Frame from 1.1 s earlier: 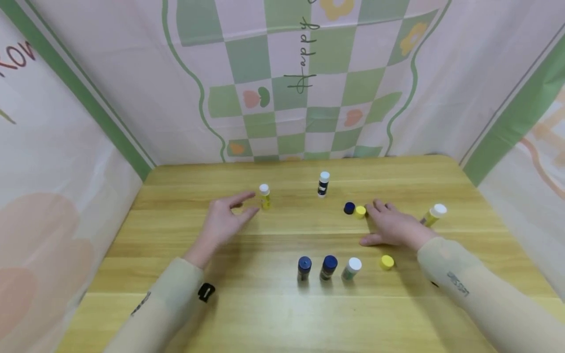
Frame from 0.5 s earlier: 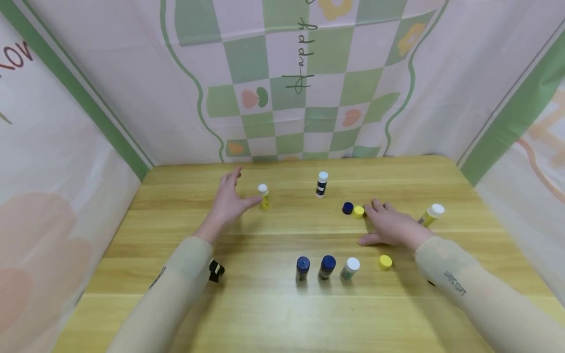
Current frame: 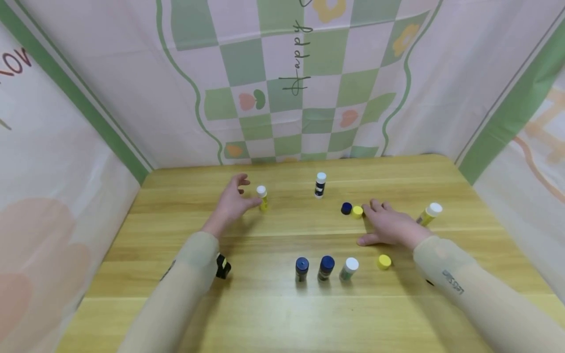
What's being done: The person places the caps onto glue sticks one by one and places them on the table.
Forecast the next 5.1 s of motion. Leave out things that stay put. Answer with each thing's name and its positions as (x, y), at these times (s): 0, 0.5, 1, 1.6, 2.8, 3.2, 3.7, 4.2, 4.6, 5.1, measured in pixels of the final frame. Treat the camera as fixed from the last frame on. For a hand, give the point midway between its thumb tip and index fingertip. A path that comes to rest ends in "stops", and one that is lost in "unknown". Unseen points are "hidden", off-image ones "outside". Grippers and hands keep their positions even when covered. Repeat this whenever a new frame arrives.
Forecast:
yellow glue stick: (262, 199) (262, 199) (262, 199) (263, 198) (261, 200) (262, 198) (267, 197) (272, 201) (275, 204) (276, 205)
left hand: (266, 187) (269, 193) (272, 197) (275, 201) (276, 203) (276, 203) (280, 203) (285, 206) (288, 210) (289, 211)

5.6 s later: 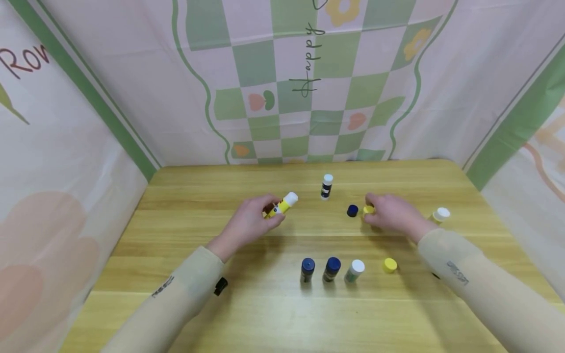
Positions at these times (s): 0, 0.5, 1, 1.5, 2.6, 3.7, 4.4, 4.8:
yellow glue stick: (282, 206) (283, 206) (284, 208) (286, 208) (295, 207) (299, 208) stops
yellow cap: (368, 210) (365, 201) (355, 194) (345, 190) (326, 195) (321, 199) (320, 200) (316, 203)
left hand: (295, 212) (295, 212) (297, 213) (298, 213) (307, 212) (313, 212) stops
right hand: (377, 214) (376, 206) (367, 196) (357, 194) (338, 196) (334, 200) (335, 201) (333, 205)

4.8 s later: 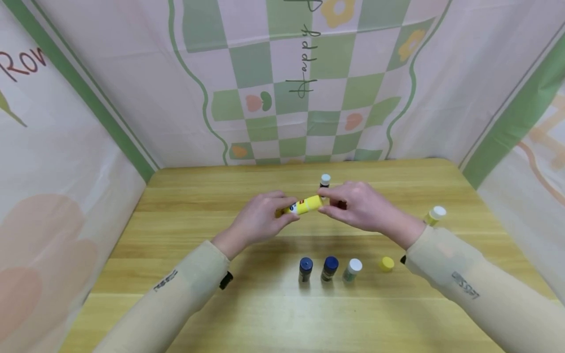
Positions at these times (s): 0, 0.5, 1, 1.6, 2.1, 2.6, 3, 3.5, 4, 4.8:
yellow glue stick: (297, 207) (297, 207) (297, 207) (297, 208) (295, 209) (295, 211) (296, 216) (300, 225) (291, 233) (281, 253)
yellow cap: (313, 203) (313, 203) (312, 203) (313, 205) (310, 205) (311, 206) (308, 210) (301, 215) (289, 225) (280, 244)
left hand: (312, 211) (312, 210) (311, 211) (311, 211) (310, 213) (311, 215) (316, 221) (318, 230) (307, 239) (296, 259)
right hand: (330, 205) (329, 204) (328, 204) (328, 209) (325, 210) (325, 210) (320, 214) (317, 215) (346, 199) (417, 192)

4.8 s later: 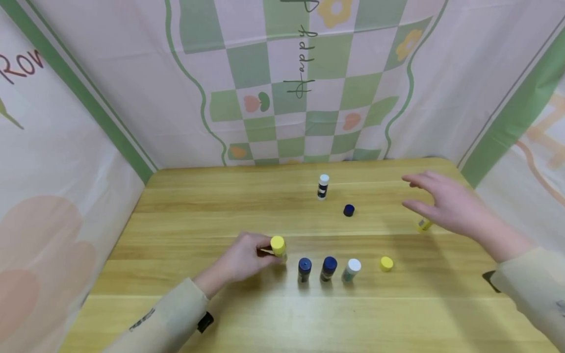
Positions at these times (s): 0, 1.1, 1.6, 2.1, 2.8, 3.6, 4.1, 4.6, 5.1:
yellow glue stick: (280, 253) (282, 271) stops
yellow cap: (278, 244) (281, 261) stops
yellow glue stick: (426, 224) (426, 224) (426, 224) (431, 219) (432, 219) (427, 228) (421, 239) (414, 255) (404, 260)
left hand: (295, 259) (296, 274) (295, 276) (296, 276) (296, 279) (296, 278) (296, 277) stops
right hand: (415, 192) (438, 210) (440, 213) (440, 216) (440, 220) (434, 229) (426, 241) (420, 254) (411, 261)

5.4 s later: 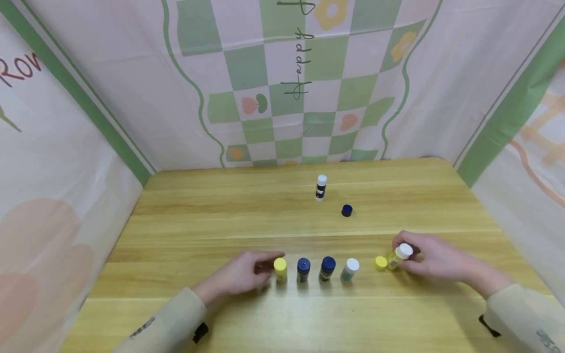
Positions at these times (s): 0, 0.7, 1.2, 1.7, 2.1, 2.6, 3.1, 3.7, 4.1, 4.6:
yellow glue stick: (398, 257) (379, 257) (368, 251) (368, 244) (372, 244) (379, 243) (385, 241) (389, 240) stops
yellow cap: (380, 263) (362, 261) (355, 258) hidden hidden hidden hidden hidden hidden hidden
left hand: (289, 265) (282, 250) (289, 239) (313, 232) (337, 230) (363, 238) (388, 250) (397, 255) (400, 265) (393, 269)
right hand: (406, 260) (387, 260) (376, 253) (377, 247) (381, 246) (388, 245) (394, 244) (398, 243) stops

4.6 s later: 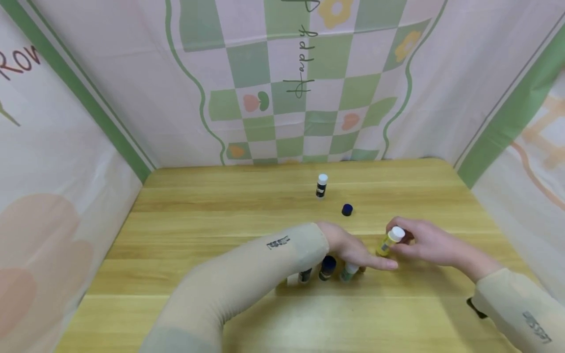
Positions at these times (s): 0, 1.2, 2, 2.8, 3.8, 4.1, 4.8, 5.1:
yellow glue stick: (390, 240) (389, 240) (387, 237) (385, 232) (384, 219) (381, 216) (367, 208) (361, 204)
yellow cap: hidden hidden hidden (333, 196) (312, 182) (308, 179) (296, 179) (296, 182)
left hand: (394, 269) (367, 254) (366, 229) (353, 202) (328, 183) (321, 178) (309, 178) (308, 181)
right hand: (400, 243) (399, 242) (397, 240) (393, 235) (394, 221) (389, 218) (376, 212) (370, 210)

